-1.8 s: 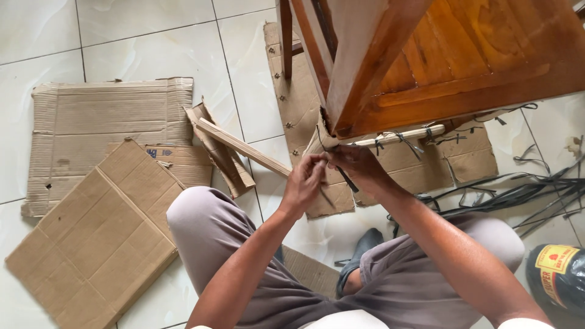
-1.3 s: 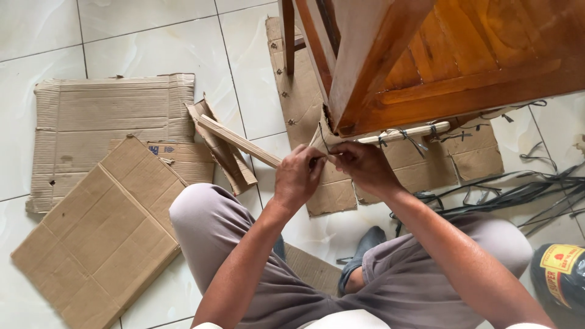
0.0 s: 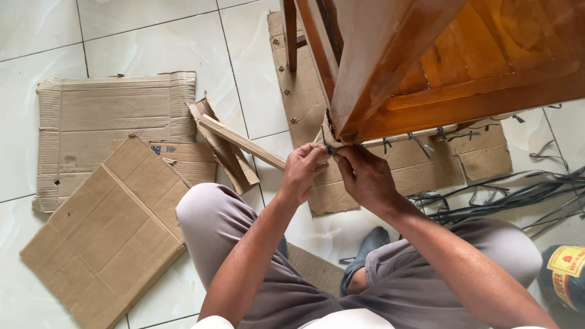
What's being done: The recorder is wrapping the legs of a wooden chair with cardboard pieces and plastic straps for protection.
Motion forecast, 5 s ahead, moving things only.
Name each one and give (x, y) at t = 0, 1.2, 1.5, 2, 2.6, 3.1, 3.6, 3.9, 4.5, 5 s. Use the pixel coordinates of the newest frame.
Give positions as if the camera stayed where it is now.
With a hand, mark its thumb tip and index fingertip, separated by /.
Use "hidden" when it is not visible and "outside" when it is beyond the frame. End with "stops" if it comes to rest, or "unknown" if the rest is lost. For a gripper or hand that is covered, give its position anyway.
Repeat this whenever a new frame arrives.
left hand: (323, 148)/(326, 150) (322, 173)/(318, 168) (318, 161)/(312, 166) (307, 135)/(299, 139) (316, 131)/(310, 132) (312, 155)/(307, 154) (324, 169)/(316, 169) (319, 146)/(318, 146) (323, 145)/(322, 150) (325, 146)/(325, 155)
right hand: (336, 160)/(338, 153) (338, 163)/(338, 155) (338, 160)/(339, 153) (345, 159)/(342, 148) (349, 165)/(347, 158) (344, 168)/(338, 164) (329, 164)/(326, 154) (329, 163)/(327, 155) (330, 163)/(330, 157) (333, 158)/(338, 152)

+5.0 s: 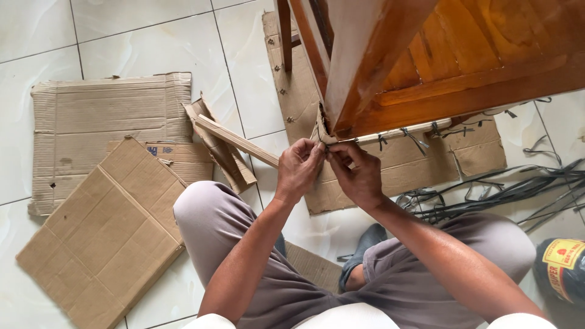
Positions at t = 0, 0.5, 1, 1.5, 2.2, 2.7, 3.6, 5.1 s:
left hand: (322, 144)/(322, 153) (322, 145)/(321, 153) (315, 155)/(318, 150) (310, 138)/(311, 134) (314, 139)/(316, 133) (356, 162)/(358, 156) (374, 217)/(376, 206) (370, 215)/(371, 204)
right hand: (331, 155)/(335, 149) (328, 159)/(328, 151) (326, 163)/(324, 154) (330, 163)/(333, 157) (334, 164)/(340, 163) (348, 182)/(352, 179) (399, 216)/(406, 212) (386, 205)/(386, 197)

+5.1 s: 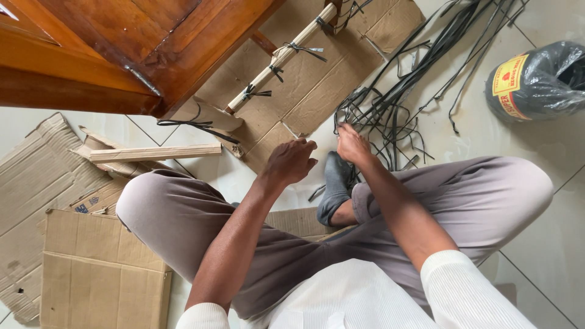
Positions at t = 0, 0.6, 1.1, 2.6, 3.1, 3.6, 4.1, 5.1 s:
black plastic strap: (340, 121) (337, 122) (330, 120) (330, 156) stops
black plastic strap: hidden hidden hidden (359, 112) (348, 124) (333, 111) (330, 117) (249, 79)
left hand: (315, 162)/(311, 151) (312, 154)/(310, 142) (318, 127)/(318, 122) (309, 149)/(308, 138) (311, 147)/(309, 137) (327, 125)/(332, 123) (317, 121)/(319, 125) (206, 111)/(207, 113)
right hand: (338, 137)/(336, 129) (335, 128)/(335, 124) (336, 120)/(336, 121) (357, 130)/(361, 121) (350, 122)/(350, 122) (341, 107)/(340, 103) (340, 120)/(337, 99) (285, 62)/(298, 62)

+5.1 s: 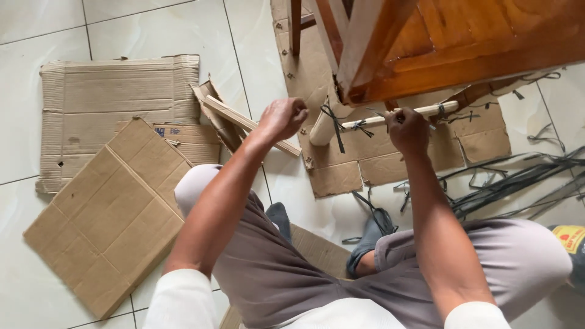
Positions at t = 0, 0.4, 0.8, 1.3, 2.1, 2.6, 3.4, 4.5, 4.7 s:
black plastic strap: (352, 109) (330, 99) (324, 104) (318, 113) (319, 126) (319, 136) (312, 135) (320, 131) (321, 130)
left hand: (307, 112)/(305, 114) (323, 104)/(328, 79) (319, 98)/(321, 94) (312, 115)/(312, 120) (318, 135)/(319, 135) (321, 145)/(317, 146) (314, 135)/(317, 137) (315, 129)/(319, 129) (314, 130)/(317, 130)
right hand: (385, 112)/(393, 119) (350, 112)/(354, 99) (344, 110)/(344, 104) (342, 119)/(343, 121) (333, 139)/(331, 140) (325, 138)/(325, 138) (325, 137)/(325, 140) (325, 137)/(326, 133) (324, 135)/(330, 131)

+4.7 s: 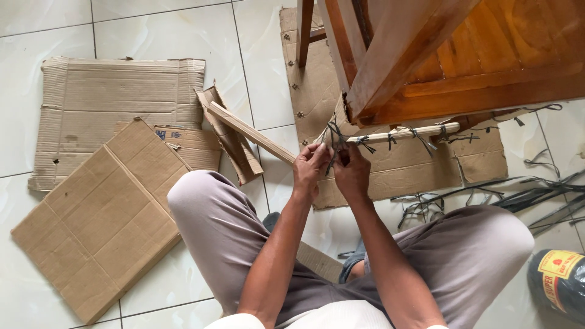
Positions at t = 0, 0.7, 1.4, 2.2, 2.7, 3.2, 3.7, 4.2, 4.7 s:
left hand: (322, 145)/(324, 145) (320, 151)/(318, 148) (322, 127)/(318, 129) (321, 154)/(322, 150) (318, 132)/(319, 137) (323, 139)/(323, 140) (324, 140)/(323, 141) (321, 140)/(321, 138) (322, 141)/(323, 136)
right hand: (332, 152)/(339, 148) (330, 158)/(329, 146) (339, 161)/(341, 149) (333, 159)/(327, 141) (332, 150)/(330, 139) (331, 146)/(337, 145) (329, 150)/(329, 141) stops

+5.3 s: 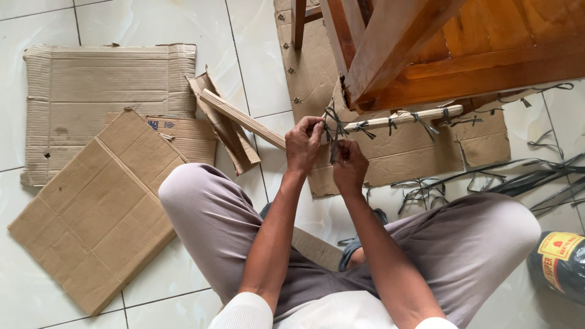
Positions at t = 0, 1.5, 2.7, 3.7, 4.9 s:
black plastic strap: hidden hidden (411, 188) (353, 171) (335, 127)
left hand: (321, 122)/(321, 120) (330, 136)/(327, 136) (358, 193)/(356, 191) (351, 161)/(348, 167) (323, 116)/(326, 109)
right hand: (336, 147)/(339, 147) (327, 162)/(331, 167) (391, 194)/(399, 188) (364, 177)/(366, 178) (350, 128)/(351, 131)

